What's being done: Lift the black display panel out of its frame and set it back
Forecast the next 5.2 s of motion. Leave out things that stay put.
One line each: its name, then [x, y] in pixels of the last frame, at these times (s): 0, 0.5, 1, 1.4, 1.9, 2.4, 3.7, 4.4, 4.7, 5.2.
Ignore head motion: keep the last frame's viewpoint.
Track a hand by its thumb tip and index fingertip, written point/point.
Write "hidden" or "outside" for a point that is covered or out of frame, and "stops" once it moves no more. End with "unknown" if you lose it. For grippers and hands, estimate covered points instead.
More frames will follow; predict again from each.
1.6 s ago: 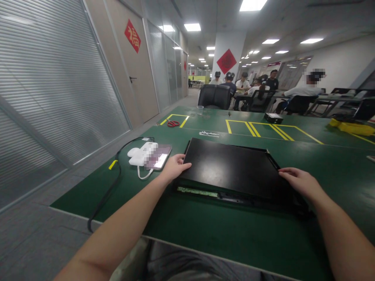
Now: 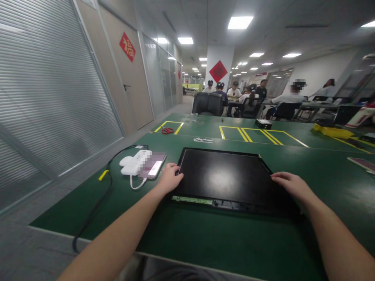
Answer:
black display panel: [226, 177] [228, 177] [229, 176] [229, 173] [229, 173] [229, 173] [229, 171] [229, 172] [228, 171] [226, 166]
left hand: [181, 174]/[182, 172] [178, 173]/[177, 169] [175, 173]/[178, 171] [178, 168]/[182, 164] [181, 164]/[179, 160] [180, 163]/[178, 159] [186, 164]/[185, 159] [187, 168]/[185, 159] [187, 168]/[187, 158] [186, 166]/[186, 154]

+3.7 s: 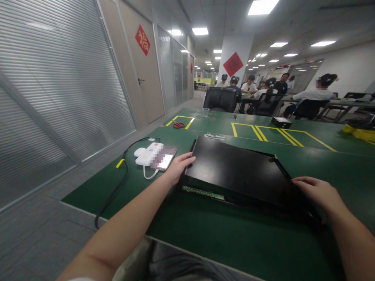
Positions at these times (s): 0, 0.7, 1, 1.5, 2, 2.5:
black display panel: [241, 169] [241, 170] [240, 169] [238, 164] [246, 157] [266, 157]
left hand: [197, 159]/[196, 153] [198, 163]/[197, 154] [199, 162]/[198, 152] [198, 160]/[197, 148] [191, 153]/[192, 143] [195, 159]/[194, 152]
right hand: [294, 181]/[293, 183] [293, 181]/[292, 183] [293, 180]/[292, 183] [290, 179]/[291, 179] [308, 171]/[301, 168] [326, 174]/[326, 166]

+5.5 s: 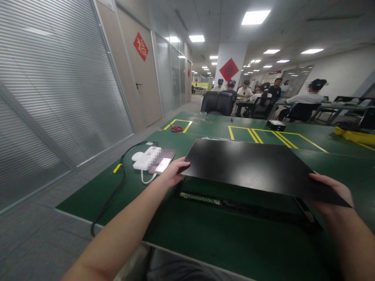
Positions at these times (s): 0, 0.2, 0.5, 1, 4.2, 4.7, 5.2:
black display panel: [251, 166] [243, 168] [233, 168] [230, 169] [236, 178] stops
left hand: [191, 165]/[192, 158] [188, 164]/[190, 157] [186, 166]/[189, 157] [186, 170]/[190, 157] [192, 175]/[191, 168] [188, 173]/[188, 164] [183, 170]/[185, 169]
right hand: [306, 178]/[306, 171] [294, 182]/[287, 173] [290, 181]/[284, 175] [291, 179]/[288, 173] unknown

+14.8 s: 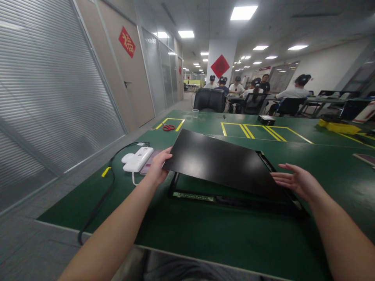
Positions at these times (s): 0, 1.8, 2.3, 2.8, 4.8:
black display panel: [219, 162] [230, 173] stops
left hand: [173, 157]/[177, 148] [189, 172]/[187, 164] [189, 171]/[187, 164] [189, 170]/[187, 162] [184, 175]/[182, 169]

